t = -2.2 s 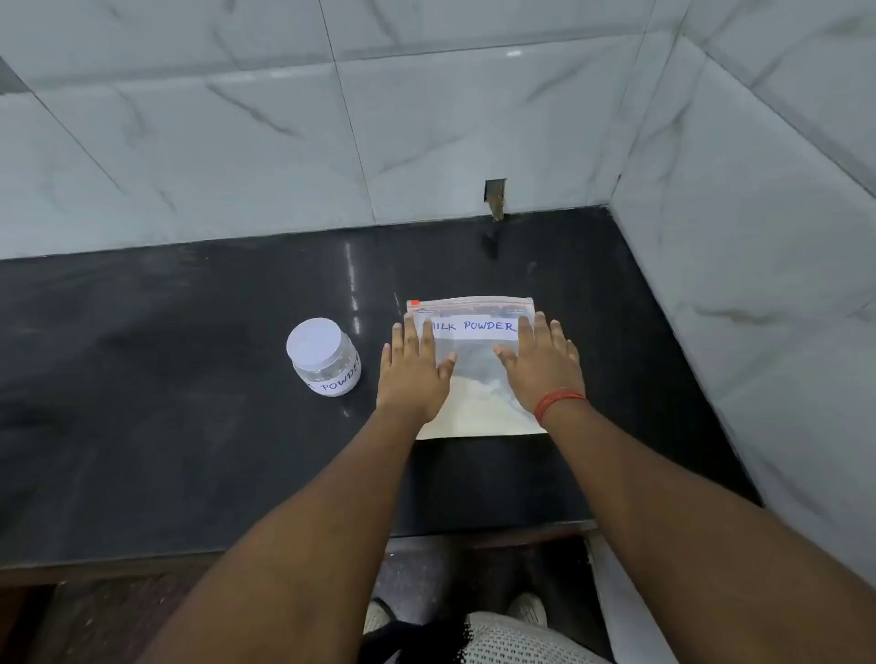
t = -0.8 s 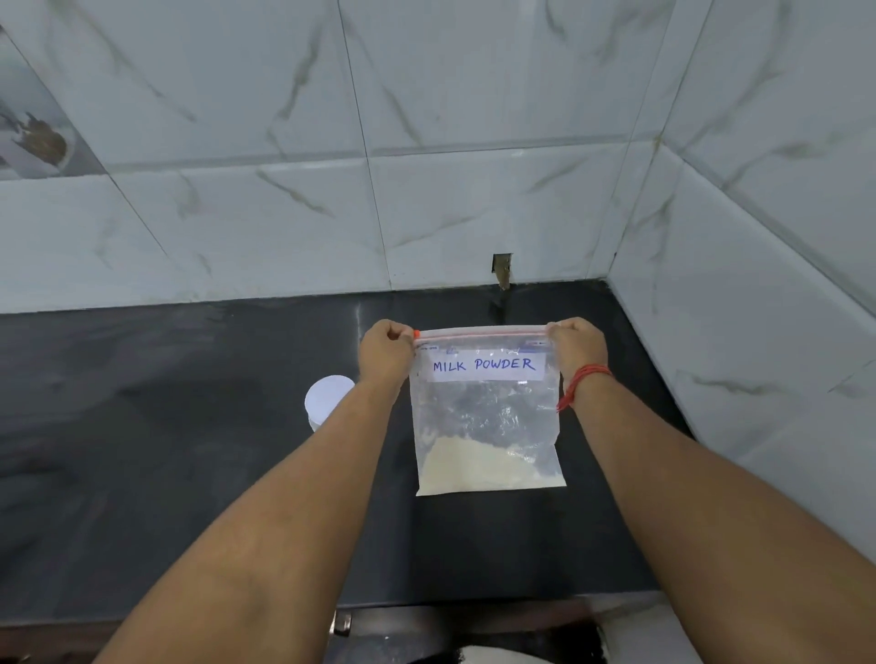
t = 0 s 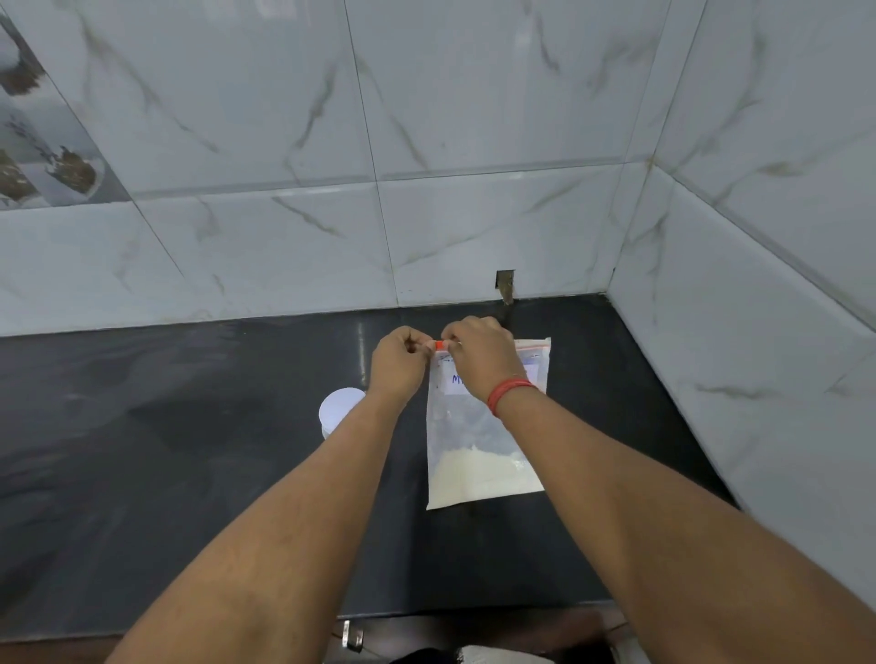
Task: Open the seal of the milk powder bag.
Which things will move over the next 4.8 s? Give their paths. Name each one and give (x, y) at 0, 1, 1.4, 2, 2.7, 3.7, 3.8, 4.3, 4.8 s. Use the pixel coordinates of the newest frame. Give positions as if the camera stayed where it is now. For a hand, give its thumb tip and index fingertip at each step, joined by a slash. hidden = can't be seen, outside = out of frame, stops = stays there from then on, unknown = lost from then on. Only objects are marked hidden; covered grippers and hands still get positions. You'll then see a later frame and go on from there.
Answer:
clear zip bag labelled MILK POWDER: (479, 424) (475, 419) (464, 419) (459, 418) (464, 412) (454, 411) (448, 402) (462, 380) (466, 357)
left hand: (423, 349)/(431, 347) (427, 332)/(428, 330) (416, 331)/(429, 340) (433, 334)/(443, 341) (447, 328)/(457, 338) (421, 332)/(424, 338) (415, 320)/(420, 324) (421, 325)/(446, 326) (420, 353)/(445, 289)
right hand: (451, 335)/(444, 337) (489, 343)/(472, 345) (511, 337)/(492, 341) (535, 336)/(523, 339) (501, 341)/(496, 338) (499, 351)/(497, 349) (494, 357)/(496, 356) (498, 347)/(507, 353) (516, 342)/(498, 312)

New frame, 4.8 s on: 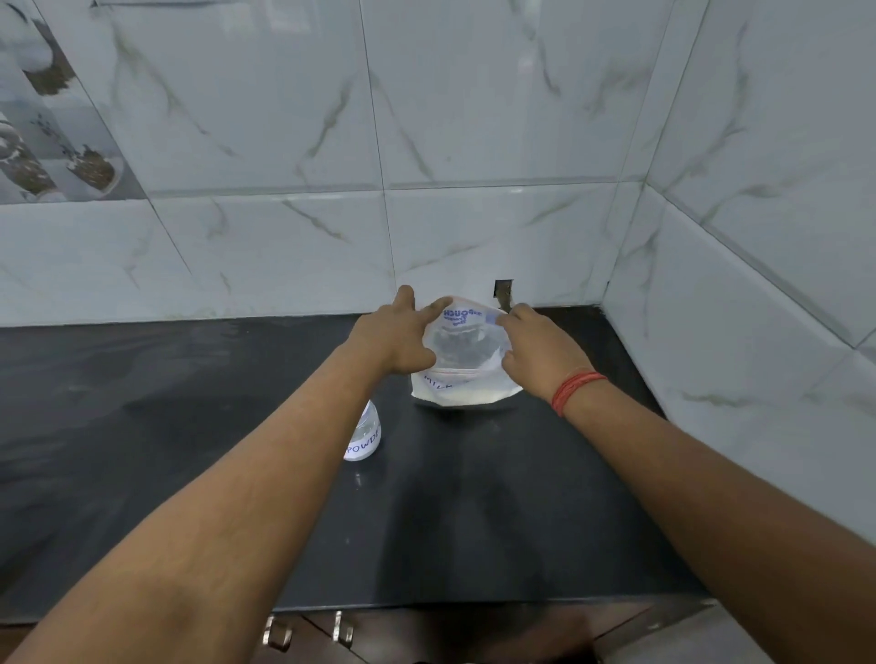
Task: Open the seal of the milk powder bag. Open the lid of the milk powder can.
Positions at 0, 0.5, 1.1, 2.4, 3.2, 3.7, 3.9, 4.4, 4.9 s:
clear zip bag labelled MILK POWDER: (464, 359) (462, 350) (461, 347) (450, 378) stops
small clear plastic jar with label: (364, 435) (364, 435) (364, 435) (364, 435) (328, 428) (367, 415) (389, 420) (414, 412) (413, 396)
round white jar lid: (336, 397) (336, 397) (336, 397) (336, 397) (339, 395) (380, 385) (401, 392) (422, 383) (424, 370)
left hand: (422, 352)/(447, 292) (431, 332)/(438, 294) (417, 363)/(425, 330) (327, 409)/(314, 393) (315, 424)/(310, 399) (396, 438)/(378, 404) (411, 447)/(394, 399) (431, 433)/(414, 399) (435, 423)/(416, 371)
right hand: (512, 345)/(496, 316) (505, 333)/(501, 311) (489, 374)/(496, 342) (387, 405)/(389, 387) (345, 414)/(360, 379) (388, 392)/(394, 378) (401, 388)/(410, 379) (421, 382)/(421, 373) (430, 380)/(420, 356)

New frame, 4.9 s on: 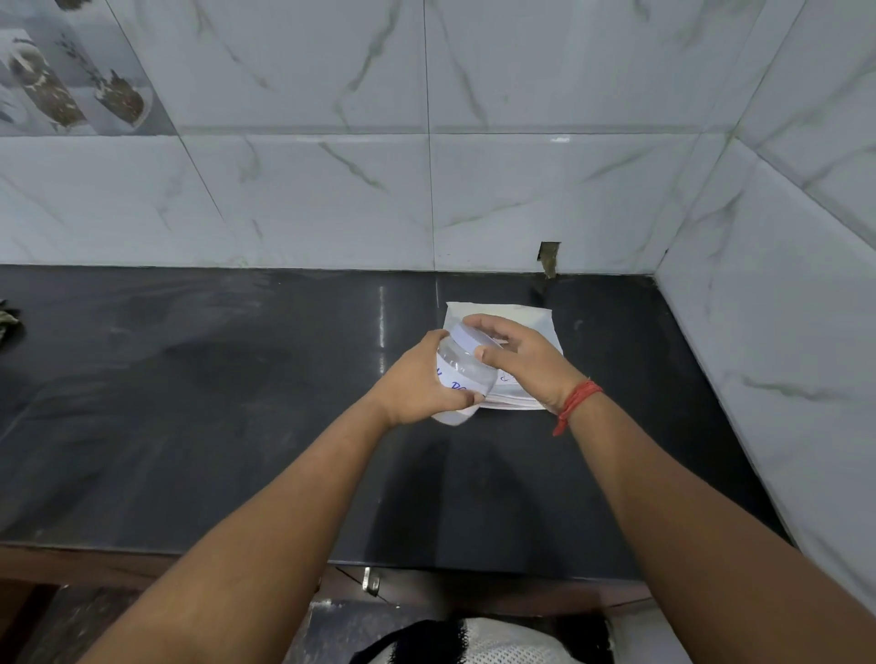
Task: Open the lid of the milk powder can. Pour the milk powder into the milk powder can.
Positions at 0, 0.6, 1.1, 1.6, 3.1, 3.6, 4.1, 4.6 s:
clear zip bag labelled MILK POWDER: (527, 329) (527, 329) (527, 329) (527, 329) (527, 329) (527, 329) (473, 354) (503, 350)
small clear plastic jar with label: (463, 368) (462, 362) (465, 361) (463, 370) (329, 392) stops
round white jar lid: (475, 341) (476, 338) (478, 332) (475, 339) (386, 405) (386, 410) (401, 417) (401, 417)
left hand: (478, 395)/(459, 338) (476, 389)/(459, 336) (477, 393)/(465, 346) (472, 398)/(459, 345) (348, 422)/(322, 371) (346, 417)/(311, 373) (418, 383)/(401, 340) (459, 407)/(455, 376)
right hand: (476, 350)/(465, 323) (471, 318)/(482, 301) (469, 329)/(473, 308) (460, 342)/(467, 317) (383, 419)/(408, 404) (390, 421)/(406, 394) (453, 399)/(466, 382) (530, 412)/(542, 399)

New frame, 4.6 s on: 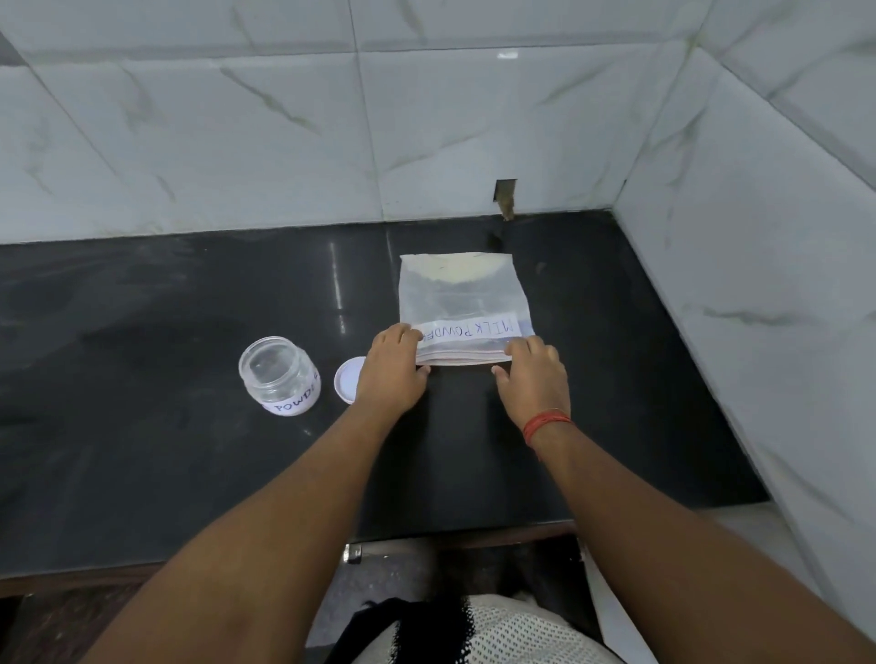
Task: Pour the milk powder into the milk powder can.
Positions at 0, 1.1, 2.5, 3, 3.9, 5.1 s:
clear zip bag labelled MILK POWDER: (465, 307) (460, 287) (453, 359) (462, 382) (464, 337) (427, 301)
left hand: (424, 369)/(417, 336) (400, 295)/(402, 300) (335, 338)/(368, 303) (459, 320)/(461, 326) (440, 271)/(443, 281) (306, 262)/(314, 264)
right hand: (498, 366)/(509, 351) (521, 303)/(523, 295) (520, 335)/(521, 339) (511, 341)/(501, 333) (535, 335)/(538, 347) (538, 257)/(533, 268)

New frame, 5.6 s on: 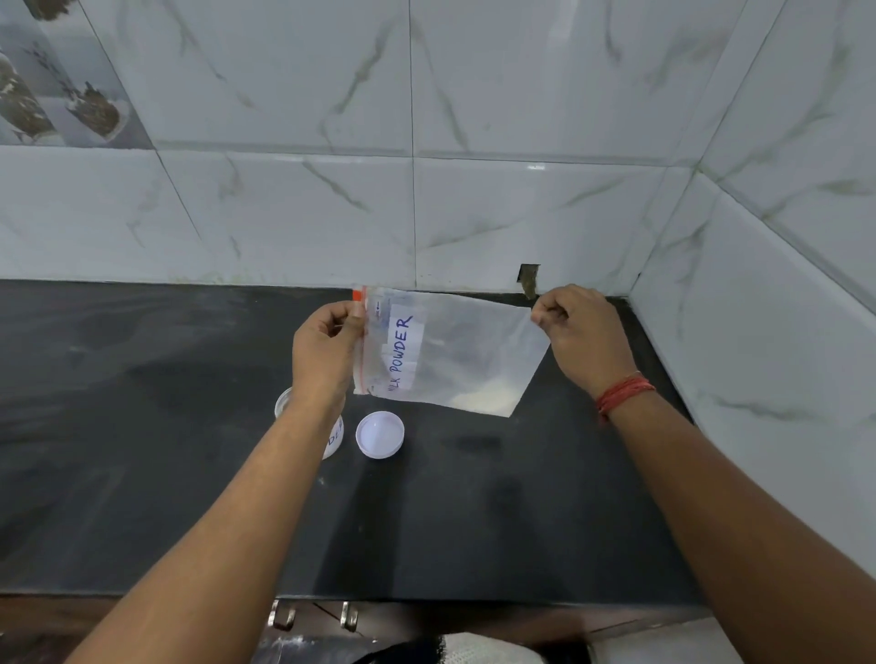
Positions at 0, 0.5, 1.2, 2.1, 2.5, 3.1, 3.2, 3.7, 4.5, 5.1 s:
clear zip bag labelled MILK POWDER: (449, 350) (469, 345) (510, 339) (504, 319) (497, 317) (493, 308) (492, 309) (499, 308) (491, 319) (494, 295)
left hand: (355, 309)/(363, 310) (389, 297)/(395, 301) (482, 263)/(489, 268) (403, 302)/(405, 314) (432, 266)/(433, 279) (451, 244)/(450, 264) (450, 245)/(447, 268) (410, 302)/(473, 276) (472, 306)/(478, 305) (450, 256)/(447, 258)
right hand: (543, 311)/(539, 319) (578, 319)/(572, 325) (544, 384)/(540, 371) (564, 356)/(552, 344) (550, 365)/(525, 355) (538, 366)/(496, 357) (541, 363)/(500, 352) (533, 365)/(503, 361) (531, 366)/(499, 366) (535, 360)/(531, 334)

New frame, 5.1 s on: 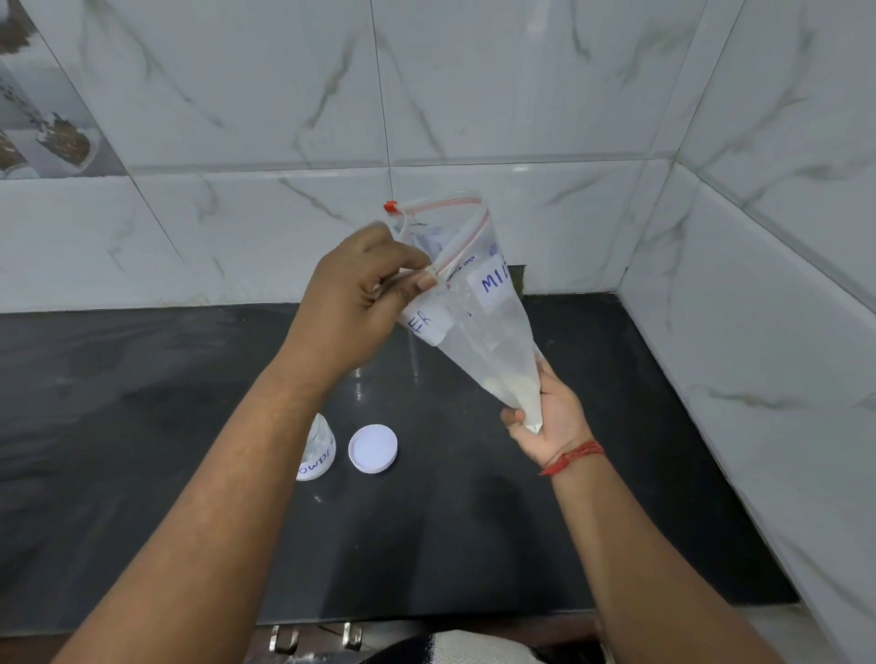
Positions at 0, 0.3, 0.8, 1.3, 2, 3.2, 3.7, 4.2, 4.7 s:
clear zip bag labelled MILK POWDER: (472, 304) (466, 312) (445, 329) (406, 352) (349, 350) (300, 355) (290, 355) (291, 355) (306, 354)
left hand: (421, 271)/(418, 272) (409, 291)/(411, 294) (375, 312)/(378, 308) (313, 352)/(314, 346) (277, 396)/(276, 399) (275, 419)/(271, 414) stops
right hand: (521, 365)/(514, 340) (529, 360)/(517, 344) (515, 371)/(501, 361) (483, 358)/(472, 351) (415, 318)/(396, 325) (327, 298)/(330, 323) (320, 316)/(314, 265) (351, 359)/(315, 315) (379, 335)/(371, 344)

